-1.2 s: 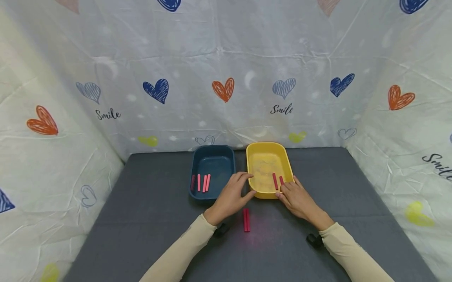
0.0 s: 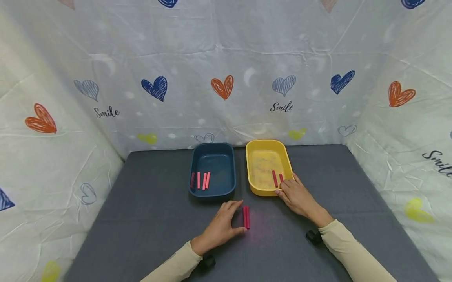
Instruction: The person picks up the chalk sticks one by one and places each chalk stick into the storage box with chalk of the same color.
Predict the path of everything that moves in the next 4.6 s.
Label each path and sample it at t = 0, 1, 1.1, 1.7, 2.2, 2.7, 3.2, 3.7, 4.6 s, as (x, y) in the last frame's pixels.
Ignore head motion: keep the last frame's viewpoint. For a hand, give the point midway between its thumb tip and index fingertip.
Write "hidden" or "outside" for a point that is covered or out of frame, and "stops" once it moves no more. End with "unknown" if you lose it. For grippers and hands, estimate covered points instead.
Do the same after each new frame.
dark pink chalk stick: (245, 217) (245, 216) (245, 216) (244, 217) (245, 215) (245, 210) (242, 200) (244, 189) (252, 174)
left hand: (231, 212) (231, 214) (232, 214) (232, 215) (233, 213) (232, 208) (230, 199) (232, 188) (239, 174)

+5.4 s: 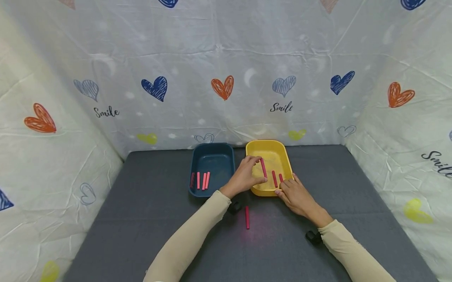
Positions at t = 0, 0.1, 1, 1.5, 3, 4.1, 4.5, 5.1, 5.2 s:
dark pink chalk stick: (263, 168) (264, 167) (269, 164) (270, 165) (271, 176) stops
left hand: (250, 167) (251, 167) (255, 164) (257, 165) (258, 175) (256, 167) (252, 167) (245, 175) (244, 177)

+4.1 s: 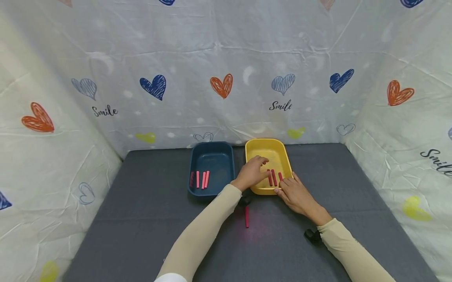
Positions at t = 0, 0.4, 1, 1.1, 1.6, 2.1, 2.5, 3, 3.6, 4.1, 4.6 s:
left hand: (255, 166) (251, 166) (244, 174) (243, 176) (237, 188) (234, 200) (233, 207) (233, 212) stops

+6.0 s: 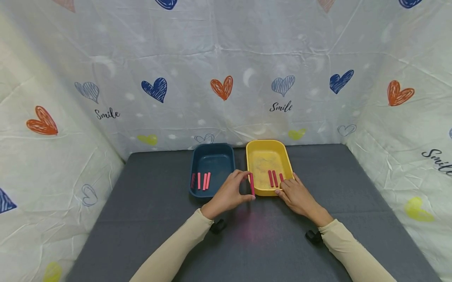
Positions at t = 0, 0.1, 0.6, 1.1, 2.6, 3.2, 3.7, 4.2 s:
dark pink chalk stick: (252, 184) (254, 182) (259, 175) (261, 172) (267, 174) (268, 178) stops
left hand: (239, 184) (240, 182) (245, 175) (248, 171) (254, 174) (254, 177) (255, 171) (251, 171)

